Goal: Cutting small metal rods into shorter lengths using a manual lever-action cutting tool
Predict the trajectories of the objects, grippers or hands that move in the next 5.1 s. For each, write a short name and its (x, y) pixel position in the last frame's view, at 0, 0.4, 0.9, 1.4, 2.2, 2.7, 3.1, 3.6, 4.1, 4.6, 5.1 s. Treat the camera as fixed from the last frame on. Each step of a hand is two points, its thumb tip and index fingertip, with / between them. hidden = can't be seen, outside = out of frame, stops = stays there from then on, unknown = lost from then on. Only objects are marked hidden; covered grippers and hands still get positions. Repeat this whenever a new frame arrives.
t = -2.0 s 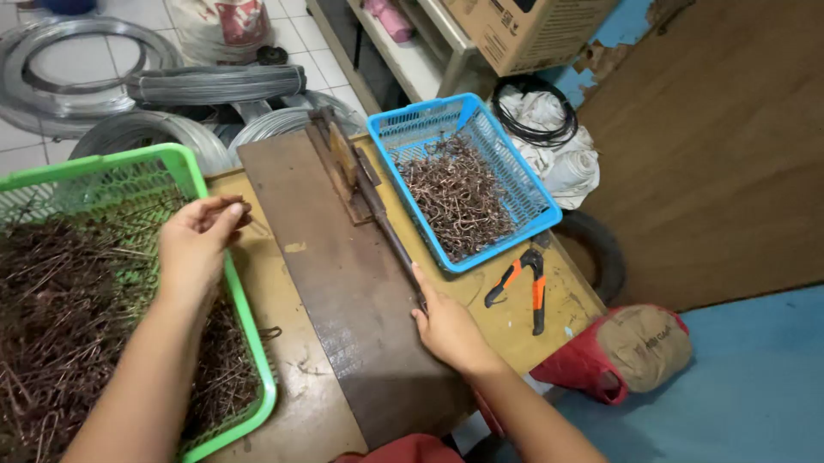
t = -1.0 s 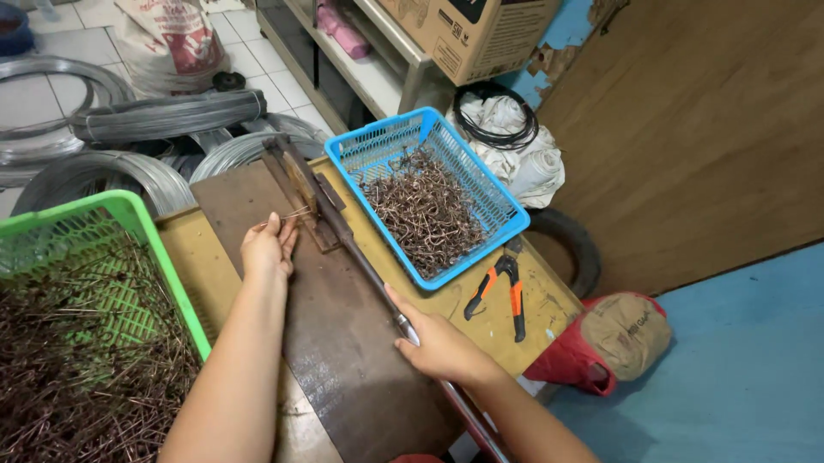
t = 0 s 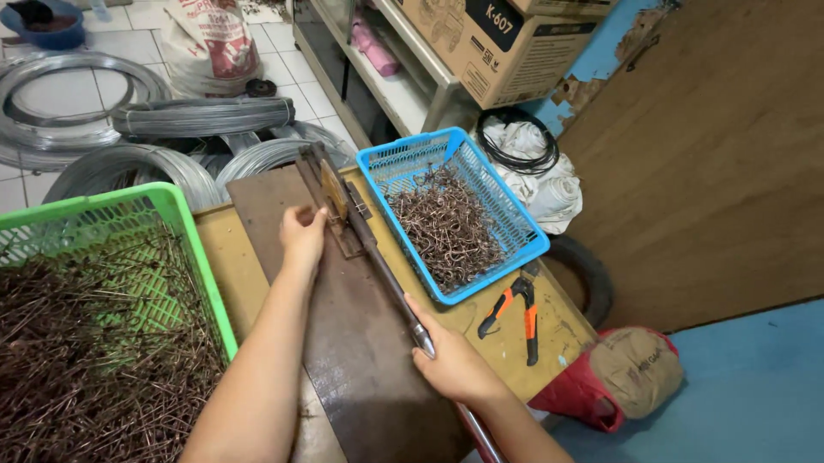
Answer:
small copper-colored metal rods: (327, 216) (333, 219) (339, 221) (340, 219) (345, 224) (345, 224) (345, 224) (345, 224) (345, 224) (340, 223) (336, 221)
left hand: (324, 209)/(310, 207) (331, 221)/(329, 213) (334, 220)/(338, 214) (337, 220)/(340, 215) (458, 284)/(458, 238) (460, 297)/(467, 247) (460, 290)/(466, 245) (461, 285)/(462, 241) (460, 289)/(460, 244) (344, 212)/(315, 202) (331, 222)/(333, 218)
right hand: (418, 352)/(406, 294) (419, 353)/(406, 293) (419, 353)/(405, 295) (419, 353)/(407, 295) (406, 360)/(428, 345) (422, 353)/(425, 345) (428, 356)/(426, 340) (429, 347)/(430, 337) (427, 350)/(428, 341) stops

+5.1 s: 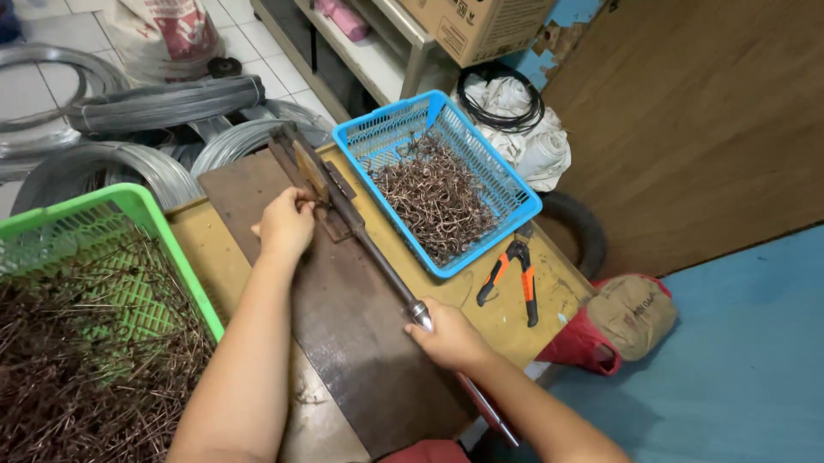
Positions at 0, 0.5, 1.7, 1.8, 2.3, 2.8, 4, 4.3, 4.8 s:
long metal cutter lever: (398, 284) (401, 277) (404, 279) (406, 257) (408, 247) (412, 248) (400, 286) stops
small copper-colored metal rods: (314, 203) (313, 202) (318, 206) (319, 206) (324, 209) (338, 224) (328, 235) hidden hidden
left hand: (310, 204)/(312, 200) (306, 205)/(316, 201) (313, 204)/(316, 206) (315, 205)/(316, 205) (318, 212)/(320, 207) (333, 228)/(335, 223) (328, 234)/(327, 235) (344, 189)/(372, 185) (326, 211)/(327, 223)
right hand: (409, 328)/(417, 317) (415, 320)/(428, 316) (418, 328)/(419, 271) (430, 308)/(426, 248) (435, 292)/(421, 232) (440, 295)/(428, 234) (413, 325)/(410, 283) (414, 325)/(411, 284) (415, 332)/(405, 284)

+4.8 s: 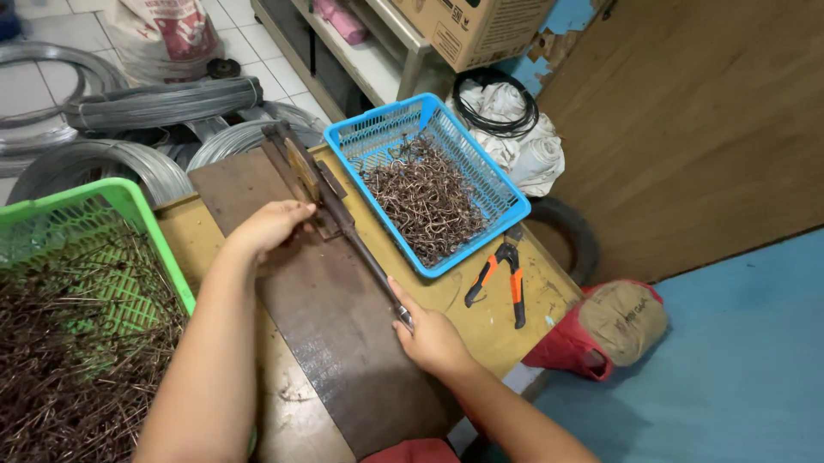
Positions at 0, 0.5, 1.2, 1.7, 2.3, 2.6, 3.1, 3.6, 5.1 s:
small copper-colored metal rods: hidden hidden hidden hidden hidden hidden (152, 294) (117, 286) hidden
left hand: (313, 206)/(315, 218) (129, 306)/(94, 257) (180, 310)/(165, 303) (181, 300)/(169, 288) (181, 307)/(167, 286) (175, 305)/(165, 288) (170, 291)/(159, 286) (129, 293)/(98, 262) (157, 283)/(172, 296)

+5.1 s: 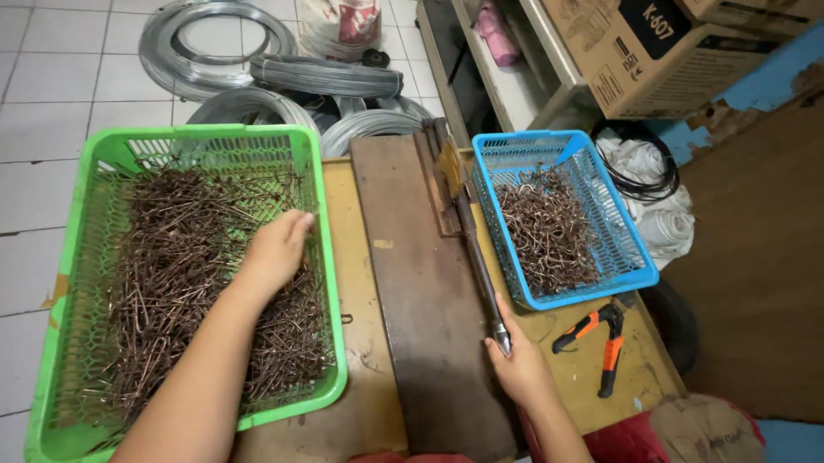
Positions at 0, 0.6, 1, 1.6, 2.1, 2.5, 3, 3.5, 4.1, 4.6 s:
long metal cutter lever: (491, 304) (489, 300) (491, 298) (493, 297) (510, 263) (505, 276) (502, 286) stops
small copper-colored metal rods: hidden (330, 236) (376, 235) (399, 204) (412, 199) (424, 193) (434, 192) (436, 193) (446, 190) (453, 190)
left hand: (309, 218)/(313, 233) (326, 239)/(333, 216) (356, 249)/(367, 234) (400, 195)/(397, 189) (410, 188)/(405, 184) (419, 190)/(416, 186) (434, 187)/(427, 185) (435, 188)/(431, 190) (440, 172)/(425, 168) (548, 282)/(551, 237)
right hand: (490, 343)/(498, 294) (491, 343)/(498, 295) (494, 342)/(498, 293) (491, 343)/(498, 286) (517, 316)/(516, 266) (507, 325)/(510, 276) (496, 330)/(506, 284) (504, 333)/(509, 283) (501, 332)/(507, 285) (492, 334)/(504, 311)

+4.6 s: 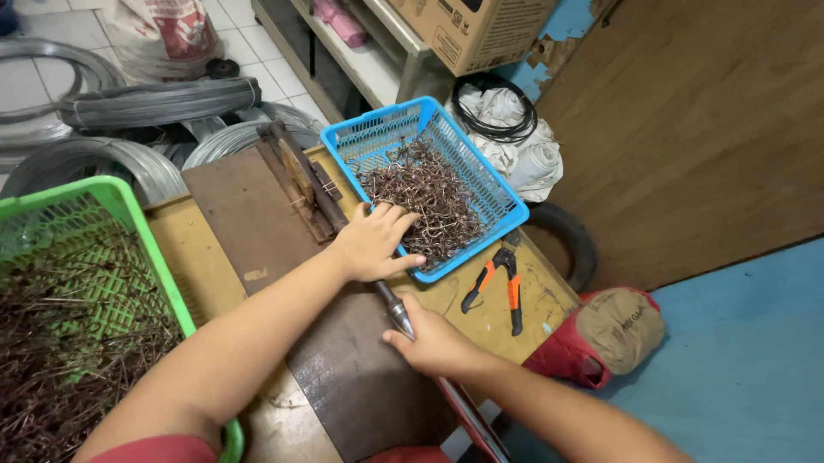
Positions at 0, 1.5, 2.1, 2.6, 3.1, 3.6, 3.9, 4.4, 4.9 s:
long metal cutter lever: (384, 287) (385, 287) (384, 289) (383, 289) (382, 289) (387, 247) (390, 265) (387, 290) (385, 288)
small copper-colored metal rods: (300, 202) (300, 202) (300, 202) (298, 203) (296, 204) (299, 210) (299, 231) (326, 256) hidden
left hand: (425, 261)/(417, 215) (421, 255)/(424, 213) (416, 254)/(421, 210) (345, 210)/(342, 198) (290, 204)/(292, 202) (295, 212)/(296, 208) (292, 236)/(293, 230) (322, 257)/(325, 253) (265, 199)/(287, 189)
right hand: (385, 335)/(393, 305) (401, 328)/(407, 324) (397, 329)/(401, 317) (402, 330)/(405, 324) (389, 331)/(392, 278) (402, 295)/(384, 229) (405, 316)/(393, 250) (399, 336)/(399, 283) (401, 330)/(390, 280)

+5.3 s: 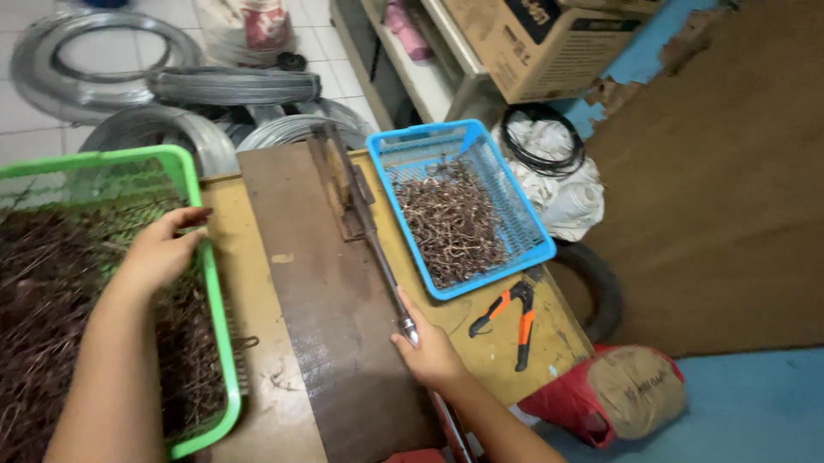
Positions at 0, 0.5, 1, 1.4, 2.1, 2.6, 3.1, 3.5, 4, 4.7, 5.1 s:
small copper-colored metal rods: hidden hidden (181, 266) (189, 253) (181, 261) (201, 278) (178, 264) (197, 288) (191, 292) (145, 232) (185, 234)
left hand: (203, 232)/(209, 212) (199, 292)/(198, 275) (186, 274)/(185, 262) (191, 262)/(196, 243) (169, 245)/(176, 229) (208, 288)/(207, 277) (164, 252)/(164, 226) (161, 297)/(201, 286) (190, 303)/(188, 297) (142, 239)/(131, 227) (177, 229)/(179, 220)

